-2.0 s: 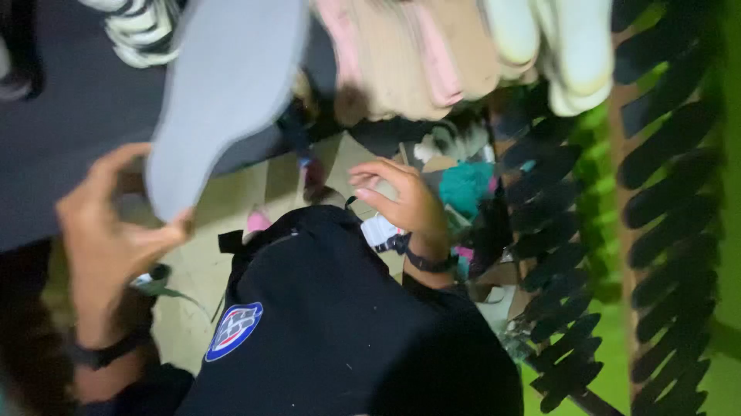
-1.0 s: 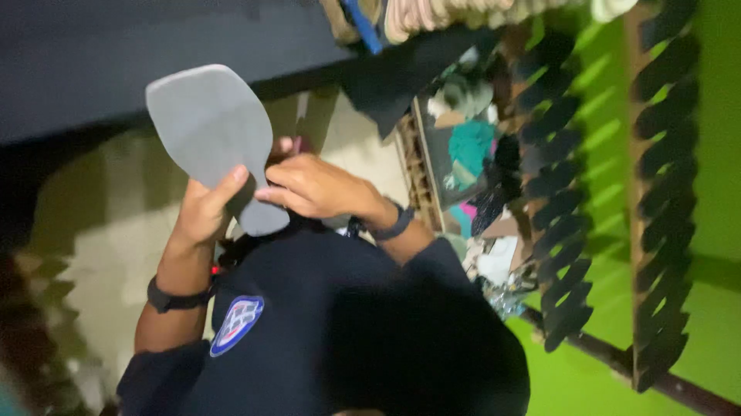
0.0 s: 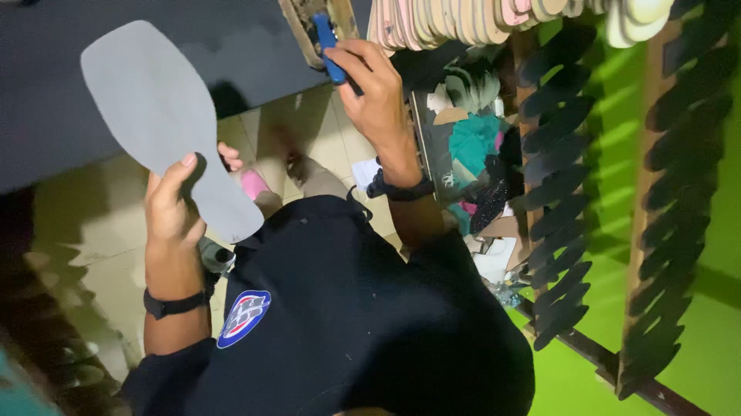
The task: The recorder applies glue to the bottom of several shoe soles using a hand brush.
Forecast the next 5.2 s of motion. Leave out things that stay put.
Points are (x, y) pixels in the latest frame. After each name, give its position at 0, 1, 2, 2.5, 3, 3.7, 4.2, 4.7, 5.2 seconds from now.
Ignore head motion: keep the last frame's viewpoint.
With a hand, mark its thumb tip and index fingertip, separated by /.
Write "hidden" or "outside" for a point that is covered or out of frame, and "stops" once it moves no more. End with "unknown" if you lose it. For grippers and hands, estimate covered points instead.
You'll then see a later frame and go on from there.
gray shoe sole: (166, 125) (178, 88) (206, 78) (229, 71) (247, 64) (248, 61) (200, 75) (217, 165) (211, 195)
blue-handled glue brush: (328, 44) (351, 40) (362, 50) (373, 47) (364, 42) (406, 48) (254, 130) (272, 145) (239, 234)
left hand: (193, 159)/(211, 134) (124, 115)/(207, 86) (155, 100)/(226, 73) (185, 96)/(239, 75) (205, 81)/(253, 70) (179, 72)/(248, 36) (131, 87)/(246, 104) (160, 178)/(238, 158) (137, 205)/(223, 173)
right hand: (340, 73)/(335, 47) (352, 43)/(355, 31) (363, 51)/(364, 42) (369, 52)/(373, 41) (353, 47)/(358, 33) (418, 56)/(419, 38) (284, 168)/(284, 148) (304, 157)/(297, 133) (267, 228)/(260, 215)

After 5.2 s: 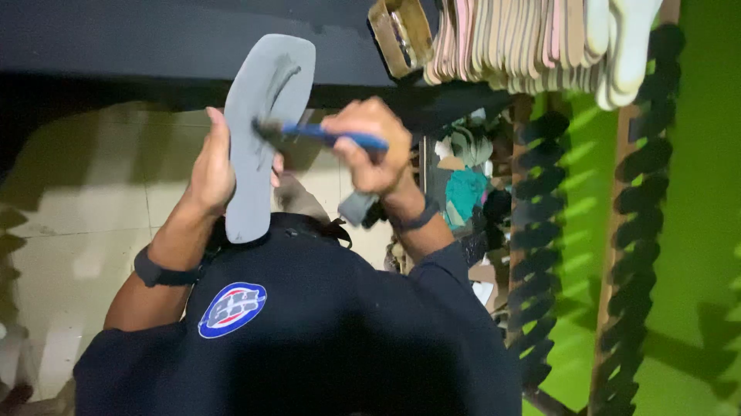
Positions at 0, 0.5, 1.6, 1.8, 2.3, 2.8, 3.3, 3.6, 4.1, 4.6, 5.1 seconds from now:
gray shoe sole: (263, 129) (262, 129) (276, 124) (284, 125) (292, 130) (283, 111) (268, 102) (281, 96) (283, 98) (258, 97) (254, 96)
blue-handled glue brush: (317, 133) (302, 169) (358, 153) (380, 112) (390, 111) (354, 150) (319, 187) (347, 137) (344, 132) (317, 179) (307, 150)
left hand: (201, 109)/(274, 117) (210, 110)/(273, 116) (230, 111)/(286, 124) (245, 114)/(294, 131) (251, 115)/(299, 133) (238, 105)/(292, 133) (224, 98)/(280, 88) (252, 104)/(300, 91) (246, 104)/(296, 92) (224, 97)/(271, 85) (221, 108)/(260, 108)
right hand: (337, 141)/(334, 127) (302, 185)/(308, 170) (341, 167)/(349, 155) (362, 128)/(373, 114) (374, 125)/(385, 111) (343, 161)/(348, 146) (311, 208)/(314, 193) (341, 151)/(346, 136) (353, 139)/(348, 128) (311, 201)/(309, 184) (297, 177)/(300, 164)

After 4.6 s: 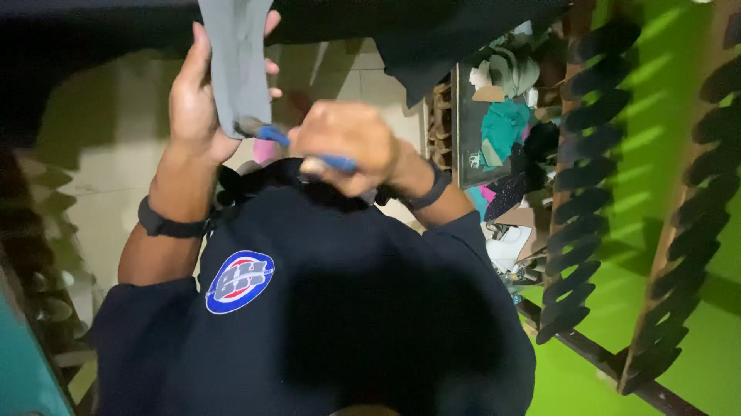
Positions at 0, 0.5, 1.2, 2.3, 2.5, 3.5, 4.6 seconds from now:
gray shoe sole: (235, 25) (232, 24) (282, 32) outside outside outside outside
blue-handled glue brush: (294, 144) (278, 102) (317, 90) outside outside outside outside
left hand: (189, 29)/(251, 7) (192, 43)/(244, 40) (243, 46)/(287, 46) outside outside outside outside
right hand: (301, 165)/(297, 144) (282, 136)/(282, 119) (321, 131)/(332, 108) outside outside (523, 5)/outside outside

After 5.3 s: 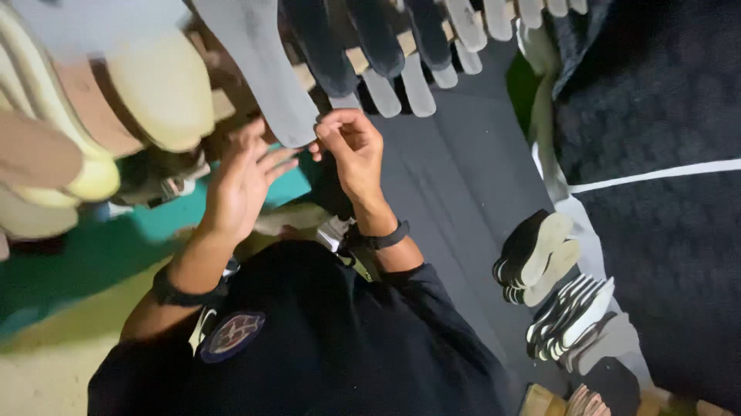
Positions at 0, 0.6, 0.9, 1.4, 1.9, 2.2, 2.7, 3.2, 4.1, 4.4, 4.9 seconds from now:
left hand: (240, 135)/(271, 108) (280, 169)/(304, 172) (270, 183)/(286, 187) (359, 250)/(364, 254) (460, 390)/(458, 393) (490, 382)/(489, 384) (531, 346)/(529, 347) (552, 334)/(545, 335) (651, 394)/(648, 385) (622, 359)/(620, 352) (624, 347)/(613, 346)
right hand: (323, 128)/(327, 123) (335, 133)/(332, 127) (349, 183)/(346, 179) (448, 354)/(451, 347) outside outside outside unknown

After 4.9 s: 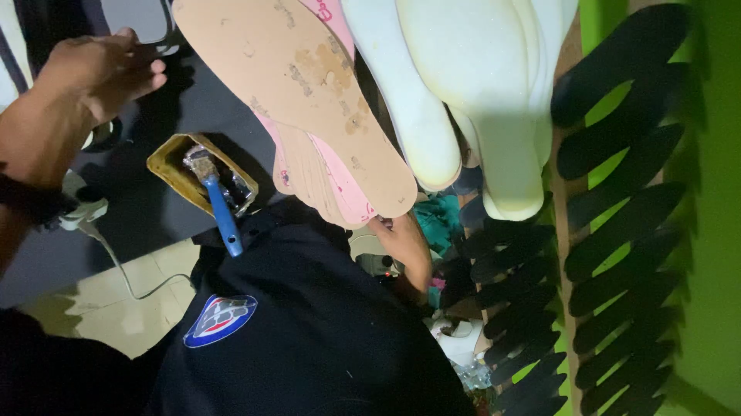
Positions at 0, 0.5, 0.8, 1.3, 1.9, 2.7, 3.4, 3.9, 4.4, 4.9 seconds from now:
blue-handled glue brush: (217, 201) (217, 201) (217, 201) (217, 201) (217, 201) (222, 172) (222, 164) (232, 178) (232, 172) (214, 147)
rectangular glue container: (203, 177) (203, 177) (203, 177) (203, 177) (203, 177) (203, 177) (203, 177) (203, 177) (203, 177) (206, 153)
gray shoe sole: (137, 17) (134, 22) (84, 36) outside outside outside outside outside outside outside
left hand: (121, 33)/(138, 40) (115, 44)/(104, 52) (80, 74)/(63, 91) (46, 231)/(36, 235) (71, 309)/(66, 293) outside/(38, 223) outside/(68, 223) outside/(79, 224) (11, 243)/(94, 212) (1, 250)/(82, 209)
right hand: (368, 218)/(374, 199) (374, 219)/(375, 201) (368, 224)/(370, 201) (275, 272)/(268, 246) (84, 287)/(85, 272) (222, 220)/(201, 202) (207, 192)/(200, 177) (221, 203)/(216, 192) (218, 203)/(216, 192) (189, 169)/(187, 158)

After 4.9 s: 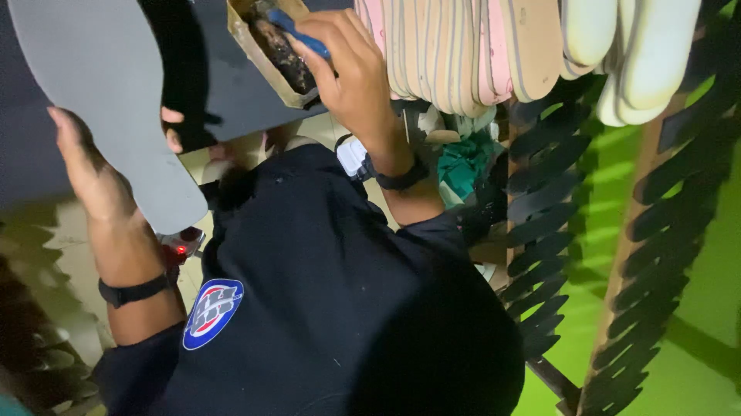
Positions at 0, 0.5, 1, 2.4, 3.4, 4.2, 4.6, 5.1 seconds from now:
blue-handled glue brush: (301, 35) outside (260, 3) outside (327, 47) (113, 237) (107, 191) (98, 180)
rectangular glue container: (276, 49) (256, 45) (260, 45) (252, 47) (244, 59) stops
gray shoe sole: (110, 92) (95, 92) (97, 88) (109, 96) (99, 109) (105, 129) (105, 152) (84, 171)
left hand: (57, 129)/(133, 101) (41, 125)/(128, 108) (44, 123)/(127, 104) (54, 128)/(133, 107) (38, 137)/(124, 118) (32, 146)/(139, 127) (35, 176)/(137, 147) (8, 190)/(109, 149)
right hand: (296, 46)/(302, 28) (262, 2)/outside outside outside (339, 59)/(343, 43) (154, 274)/(143, 262) (117, 227)/(124, 212) (105, 207)/(97, 194)

